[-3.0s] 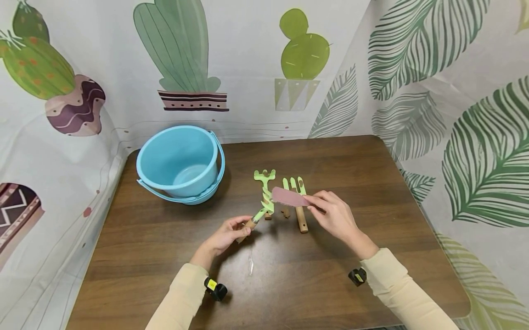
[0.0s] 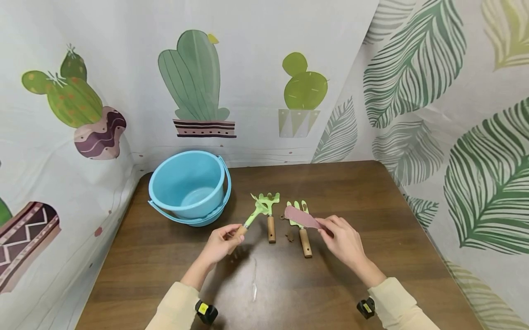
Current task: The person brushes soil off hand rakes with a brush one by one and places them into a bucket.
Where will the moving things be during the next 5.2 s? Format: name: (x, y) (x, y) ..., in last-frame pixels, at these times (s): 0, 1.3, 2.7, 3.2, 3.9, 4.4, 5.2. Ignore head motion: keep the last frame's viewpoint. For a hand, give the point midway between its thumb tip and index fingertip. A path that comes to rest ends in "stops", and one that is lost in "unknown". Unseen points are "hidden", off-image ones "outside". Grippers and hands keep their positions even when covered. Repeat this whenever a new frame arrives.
green hand rake with wooden handle: (250, 219) (245, 211) (210, 181) (201, 177) (193, 178) (192, 180) (195, 187)
left hand: (245, 234) (239, 223) (204, 191) (193, 185) (184, 184) (185, 183) (188, 186)

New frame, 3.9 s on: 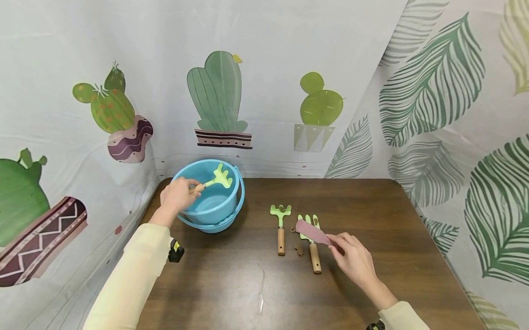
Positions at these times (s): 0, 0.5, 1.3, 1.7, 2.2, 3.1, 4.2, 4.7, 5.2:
green hand rake with wooden handle: (210, 183) (209, 186) (210, 192) (210, 197) (210, 199) (192, 203) stops
left hand: (201, 189) (202, 188) (204, 192) (203, 199) (204, 200) (203, 186) (256, 191) (266, 208) (271, 220)

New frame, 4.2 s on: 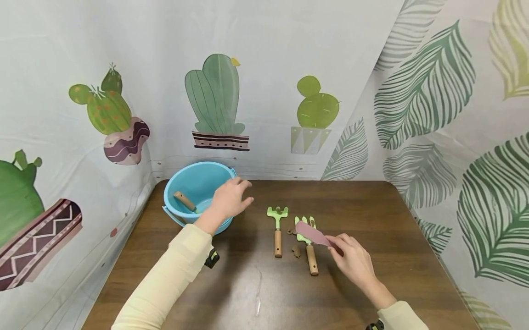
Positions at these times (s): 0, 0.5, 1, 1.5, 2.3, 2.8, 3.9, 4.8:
left hand: (253, 193) (263, 210) (268, 222) (276, 230) (282, 239) (281, 241) (269, 236) (264, 236)

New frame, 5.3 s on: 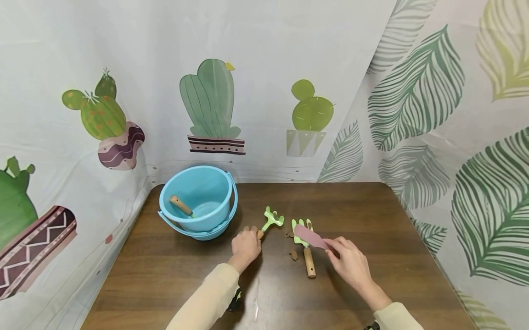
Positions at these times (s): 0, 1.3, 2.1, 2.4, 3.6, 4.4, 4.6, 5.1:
pink brush: (313, 238) (297, 233) (290, 232) (292, 231) (289, 233) (287, 234) (288, 230) (287, 228)
right hand: (328, 248) (311, 241) (305, 240) (306, 239) (303, 242) (302, 243) (303, 239) (302, 238)

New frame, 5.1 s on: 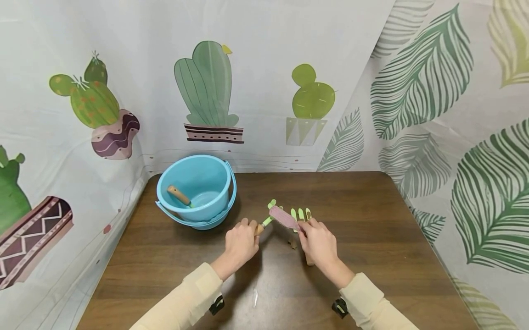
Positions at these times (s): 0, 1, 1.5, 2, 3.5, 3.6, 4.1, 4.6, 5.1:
green hand rake with wooden handle: (264, 224) (261, 217) (263, 221) (263, 221) (260, 218) (261, 219) (261, 217) (258, 215) (256, 215)
left hand: (257, 235) (254, 230) (256, 233) (256, 232) (252, 230) (254, 231) (253, 230) (250, 227) (249, 227)

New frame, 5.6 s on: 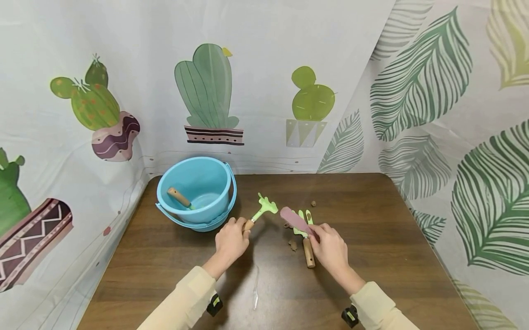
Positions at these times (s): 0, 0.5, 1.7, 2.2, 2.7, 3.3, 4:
green hand rake with wooden handle: (255, 217) (255, 219) (261, 227) (262, 228) (264, 231) stops
left hand: (249, 229) (251, 231) (261, 238) (265, 239) (267, 242) (268, 245) (267, 247)

